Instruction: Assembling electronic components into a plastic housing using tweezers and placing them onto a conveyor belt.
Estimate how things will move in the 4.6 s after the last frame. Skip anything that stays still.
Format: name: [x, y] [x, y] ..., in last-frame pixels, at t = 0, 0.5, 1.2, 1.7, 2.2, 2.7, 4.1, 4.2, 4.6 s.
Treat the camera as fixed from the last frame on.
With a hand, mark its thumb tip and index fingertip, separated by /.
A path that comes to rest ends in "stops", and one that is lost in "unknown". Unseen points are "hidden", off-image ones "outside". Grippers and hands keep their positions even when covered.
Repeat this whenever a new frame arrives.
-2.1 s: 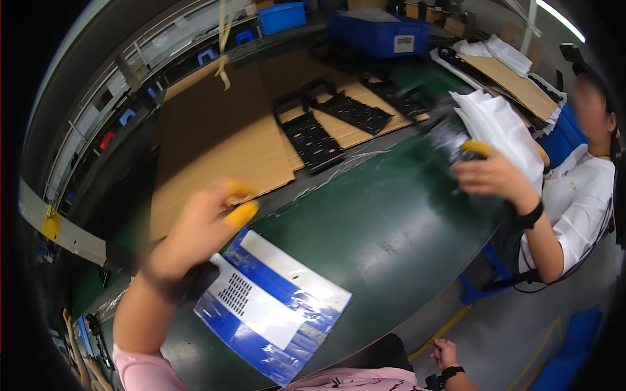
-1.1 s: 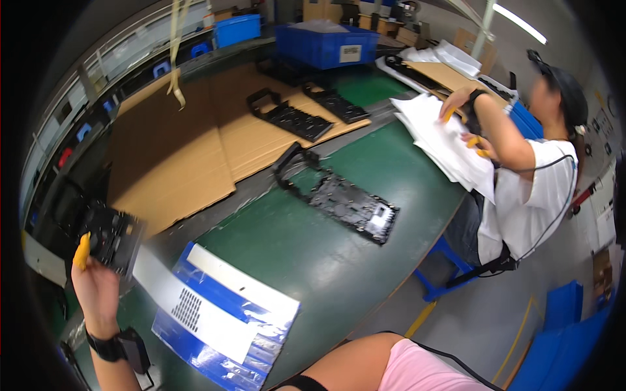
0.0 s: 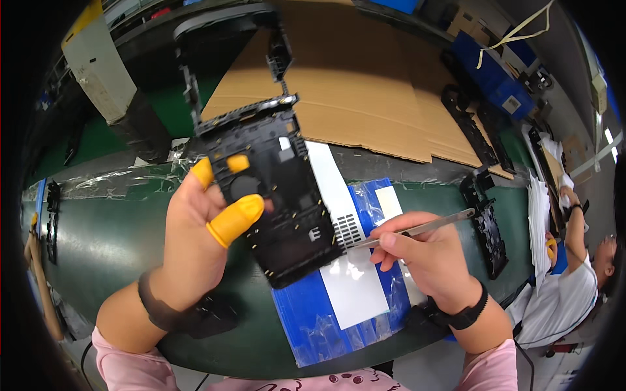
metal tweezers: [413, 230] [404, 226] [387, 270] [380, 273] [379, 272] [432, 214] [381, 259] [376, 261] [377, 263]
black plastic housing: [262, 161] [281, 163] [289, 201] [289, 205] [289, 209] [260, 173] [297, 217] [293, 218] [292, 217]
left hand: [257, 203]/[252, 158] [233, 191]/[241, 161] [277, 244]/[290, 192] unknown
right hand: [388, 242]/[380, 232] [378, 237]/[384, 221] [358, 287]/[361, 267] [356, 285]/[360, 260] [351, 289]/[353, 264] [421, 220]/[422, 207] [354, 270]/[356, 247] [354, 268]/[355, 247] [352, 271]/[354, 252]

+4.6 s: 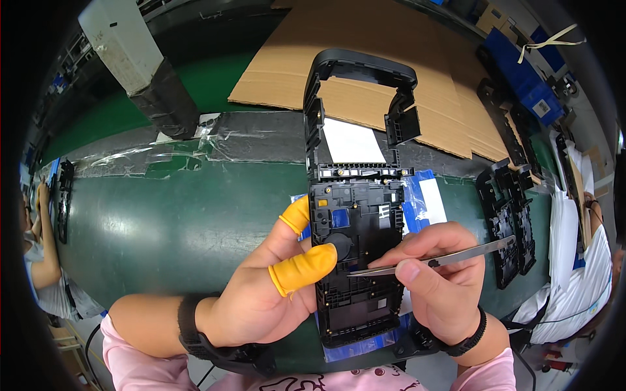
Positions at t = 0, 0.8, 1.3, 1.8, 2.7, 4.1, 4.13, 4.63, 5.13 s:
metal tweezers: [432, 262] [469, 220] [542, 215] [564, 282] [535, 296] [470, 243] [470, 242] [463, 241] [463, 240]
black plastic housing: [353, 207] [347, 204] [101, 224] hidden hidden hidden hidden hidden hidden
black plastic housing: [500, 226] [500, 226] [500, 226] [500, 226] [407, 129] [396, 178] [399, 180] stops
right hand: [406, 269]/[409, 248] [467, 217]/[460, 195] [549, 211]/[546, 193] [576, 284]/[570, 275] [538, 289]/[531, 286] [463, 239]/[459, 219] [461, 241]/[456, 220] [449, 241]/[446, 224] [448, 245]/[445, 225]

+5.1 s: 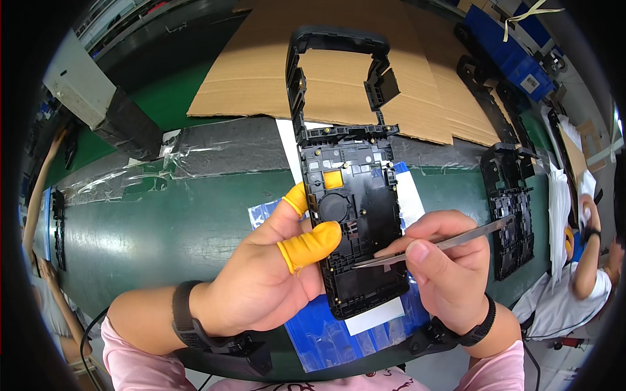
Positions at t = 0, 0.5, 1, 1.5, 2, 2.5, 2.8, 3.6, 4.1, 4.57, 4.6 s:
metal tweezers: [435, 247] [469, 211] [429, 213] [446, 224] [443, 249] [441, 251] [439, 247] [509, 213] [539, 204] [591, 293] [585, 297]
black plastic housing: [350, 188] [300, 132] [275, 107] [299, 148] [365, 207] [364, 208] [366, 206] [90, 283] hidden hidden hidden
black plastic housing: [504, 213] [504, 213] [504, 213] [504, 213] [504, 213] [504, 213] [504, 213] [504, 213] [494, 218] [484, 222] [481, 220]
left hand: [336, 221]/[345, 173] [313, 221]/[288, 131] [255, 156]/[256, 88] [261, 143]/[307, 131] [327, 220]/[347, 186] [326, 223]/[349, 189] [331, 226]/[349, 187] [67, 278]/[67, 246] [105, 179]/[108, 182] [488, 237]/[466, 234] [489, 233]/[467, 232]
right hand: [417, 253]/[412, 230] [462, 207]/[455, 189] [403, 214]/[401, 204] [430, 222]/[424, 204] [430, 248]/[422, 224] [426, 249]/[418, 227] [425, 246]/[417, 223] [519, 202]/[507, 185] [560, 196]/[551, 174] [598, 298]/[605, 281] [594, 302]/[601, 285]

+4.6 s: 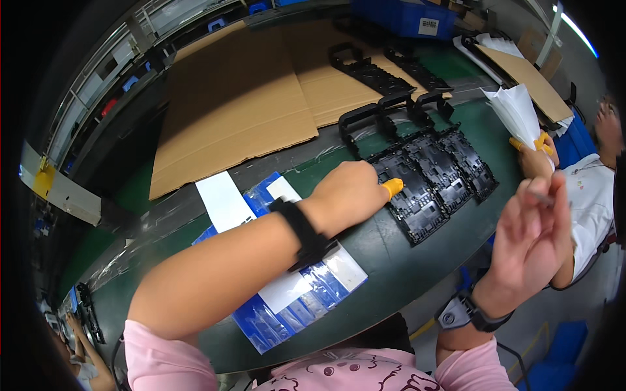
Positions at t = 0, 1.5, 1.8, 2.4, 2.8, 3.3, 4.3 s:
metal tweezers: [541, 196] [287, 202] [278, 200] [256, 214] [259, 219] [260, 220] [276, 209]
black plastic housing: [399, 181] [156, 188] [178, 177] [194, 197] [196, 198] [197, 198] [159, 175]
left hand: [381, 190]/[361, 199] [140, 210]/[150, 189] [168, 191]/[181, 174] [198, 210]/[220, 192] [199, 212]/[221, 194] [200, 215]/[220, 195] [123, 196]/[135, 173]
right hand: [566, 195]/[557, 169] [268, 215]/[264, 210] [267, 204]/[263, 193] [250, 217]/[249, 204] [252, 224]/[249, 210] [253, 226]/[249, 212] [261, 218]/[259, 213]

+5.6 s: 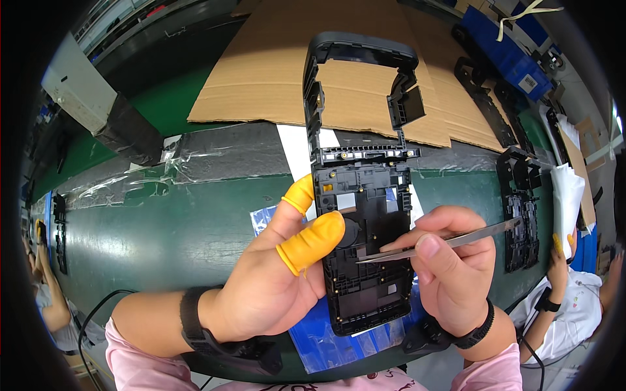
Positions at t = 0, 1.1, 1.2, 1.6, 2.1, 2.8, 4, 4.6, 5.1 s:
metal tweezers: [442, 244] [511, 201] [523, 205] [518, 208] [561, 296] [571, 308] [450, 240] [418, 270] [423, 252]
black plastic housing: hidden [225, 283] [161, 313] hidden hidden hidden hidden hidden hidden
black plastic housing: [512, 212] [512, 212] [512, 212] [512, 212] [512, 212] [477, 181] [315, 186] [336, 205] [338, 204]
right hand: [429, 245]/[422, 220] [523, 192]/[510, 170] [527, 193]/[514, 171] [539, 209]/[528, 184] [572, 298]/[573, 282] [578, 307]/[579, 293] [435, 240]/[426, 224] [400, 279]/[395, 254] unknown

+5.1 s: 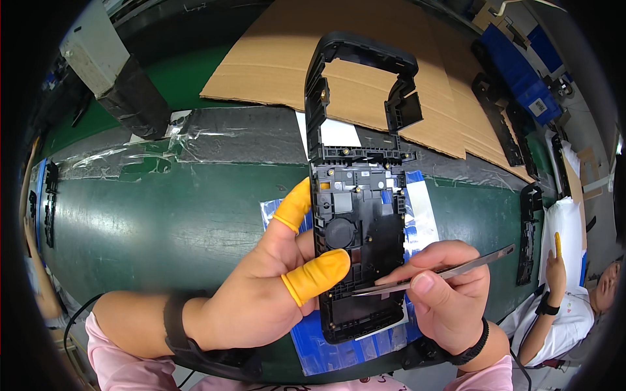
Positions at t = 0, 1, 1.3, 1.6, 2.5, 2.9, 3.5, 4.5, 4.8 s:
metal tweezers: [439, 259] [444, 231] [438, 226] [456, 242] [446, 270] [444, 267] [511, 241] [565, 260] [544, 353]
black plastic housing: [359, 201] [312, 139] [308, 153] [323, 165] [375, 213] [374, 213] [256, 300] hidden hidden
left hand: [341, 261]/[326, 174] [271, 197]/[257, 107] [250, 166]/[262, 115] [298, 209]/[289, 136] [344, 284]/[334, 190] [347, 295]/[332, 192] [216, 330]/[222, 263] [281, 218]/[288, 161] [528, 267]/[524, 241]

